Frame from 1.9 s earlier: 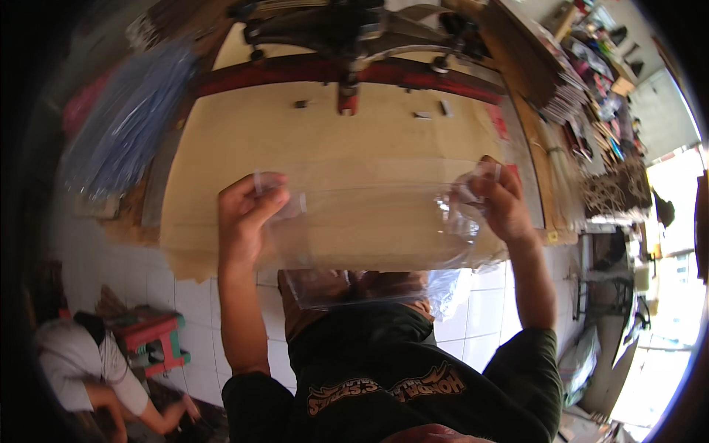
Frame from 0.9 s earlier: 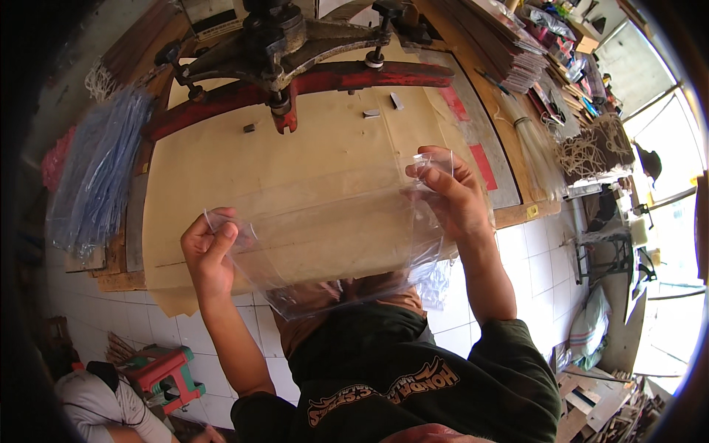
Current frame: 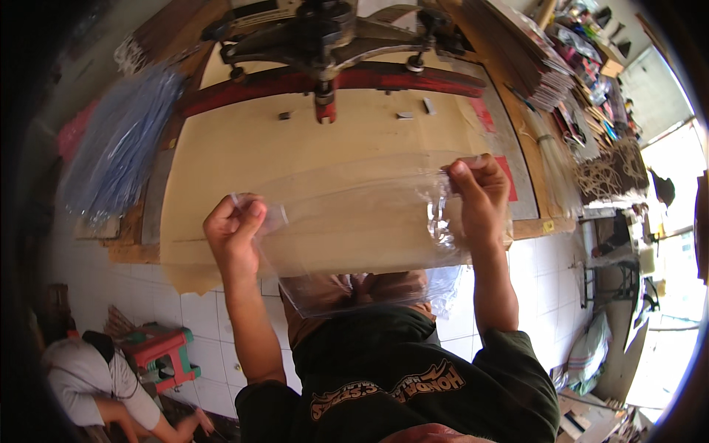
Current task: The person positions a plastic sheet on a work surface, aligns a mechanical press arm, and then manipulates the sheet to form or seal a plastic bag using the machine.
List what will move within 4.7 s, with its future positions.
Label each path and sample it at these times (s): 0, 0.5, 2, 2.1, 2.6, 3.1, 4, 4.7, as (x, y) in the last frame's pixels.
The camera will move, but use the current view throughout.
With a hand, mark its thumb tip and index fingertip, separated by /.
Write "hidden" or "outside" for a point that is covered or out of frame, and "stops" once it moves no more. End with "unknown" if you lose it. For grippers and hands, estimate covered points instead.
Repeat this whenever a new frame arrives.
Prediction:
clear plastic bag: (357, 230) (337, 249) (297, 206) (287, 207) (305, 236) (298, 232) (271, 248) (303, 130)
left hand: (255, 205)/(253, 200) (236, 203)/(240, 206) (427, 203)/(453, 150) (424, 199)/(448, 145) (288, 339)/(282, 317) (310, 318)/(338, 305) (258, 340)/(255, 326) (230, 169)/(237, 163)
right hand: (453, 166)/(459, 169) (437, 196)/(440, 183) (422, 191)/(419, 196) (420, 196)/(417, 198) (420, 195)/(424, 195) (422, 188)/(428, 189) (391, 212)/(396, 221) (399, 126)/(392, 129)

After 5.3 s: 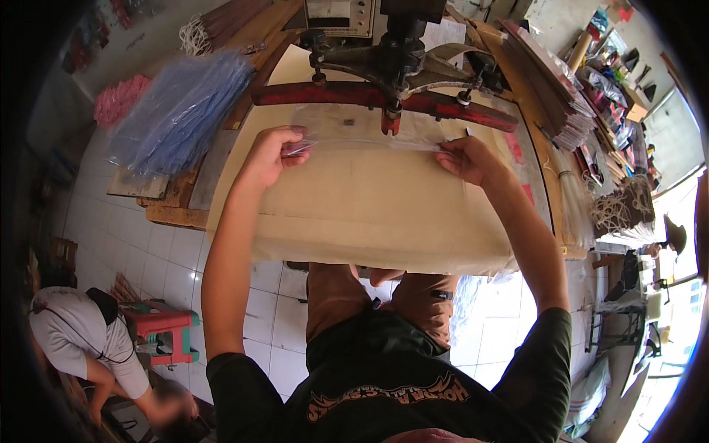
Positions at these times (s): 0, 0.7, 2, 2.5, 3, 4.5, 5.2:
clear plastic bag: (368, 128) (391, 117) (384, 113) (385, 117) (382, 115) (395, 122) (400, 127)
left hand: (299, 135)/(306, 132) (335, 124)/(338, 116) (344, 104)/(344, 109) (346, 108)/(349, 103) (335, 117)/(329, 110) (351, 138)/(334, 114) (341, 142)/(338, 117)
right hand: (448, 145)/(440, 146) (469, 144)/(464, 135) (471, 134)/(468, 122) (468, 126)/(468, 112) (466, 127)/(467, 112) (481, 160)/(476, 141) (484, 162)/(466, 130)

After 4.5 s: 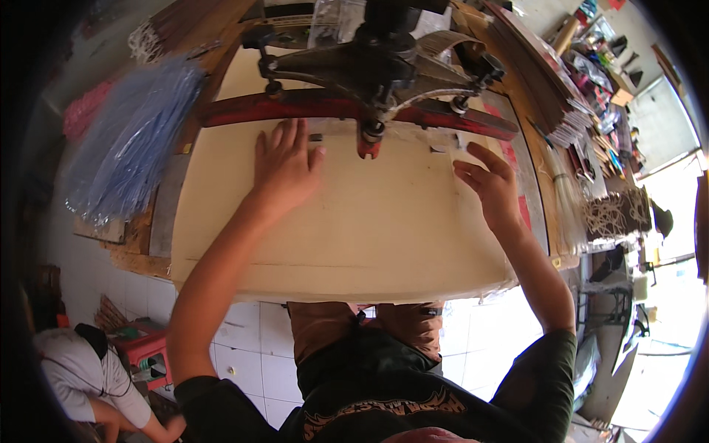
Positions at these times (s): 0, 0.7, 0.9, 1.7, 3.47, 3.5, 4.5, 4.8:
clear plastic bag: (371, 128) (379, 132) (381, 133) (388, 131) (365, 132) stops
left hand: (319, 150)/(298, 121) (308, 158)/(302, 126) (308, 157)/(304, 126) (306, 157)/(302, 129) (307, 166)/(299, 134) stops
right hand: (472, 169)/(465, 145) (476, 172)/(455, 136) (475, 174)/(455, 133) (465, 171)/(451, 144) (452, 175)/(453, 149) stops

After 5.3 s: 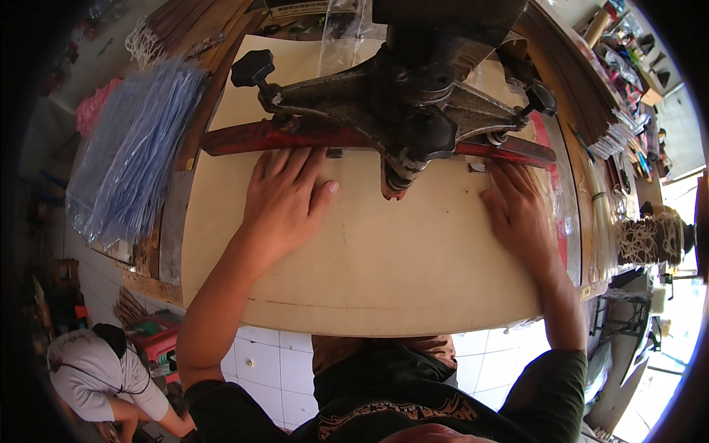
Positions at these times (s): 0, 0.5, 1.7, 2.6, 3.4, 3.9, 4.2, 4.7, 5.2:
clear plastic bag: (385, 148) (394, 150) (387, 148) (400, 154) stops
clear plastic handle strip: hidden hidden hidden hidden hidden (606, 201) (603, 234) (443, 274) (400, 214)
left hand: (327, 184)/(320, 145) (325, 185)/(316, 146) (328, 185)/(319, 145) (496, 361)/(513, 349) (448, 382)/(449, 384) (396, 354)/(396, 352) (459, 358)/(467, 340) (399, 274)/(408, 256) (345, 197)/(349, 188)
right hand: (489, 194)/(494, 163) (489, 194)/(493, 164) (489, 196)/(493, 163) (381, 324)/(365, 310) (561, 216)/(565, 211) (607, 207)/(607, 207) (609, 227)/(607, 221) (478, 291)/(474, 274) (468, 234)/(473, 227)

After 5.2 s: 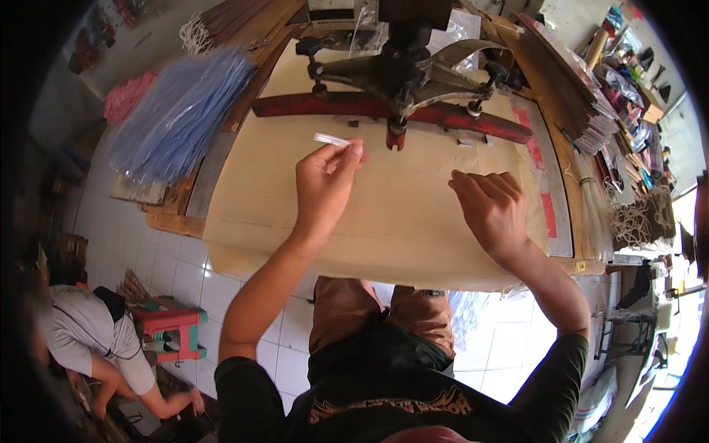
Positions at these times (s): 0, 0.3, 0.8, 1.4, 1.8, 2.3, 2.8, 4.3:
clear plastic handle strip: (399, 164) (400, 172) (407, 175) (409, 170) (408, 171) (411, 178) stops
left hand: (357, 146)/(361, 147) (371, 149)/(366, 152) (380, 153)/(371, 149) (376, 158)/(371, 147) (381, 166)/(376, 150) (388, 175)/(380, 154) (383, 170)/(380, 144) (374, 168)/(377, 142)
right hand: (455, 186)/(458, 178) (445, 171)/(440, 153) (445, 162)/(439, 153) (450, 164)/(446, 151) (449, 170)/(446, 147) (450, 172)/(448, 150) (449, 172)/(446, 146) (454, 176)/(442, 146)

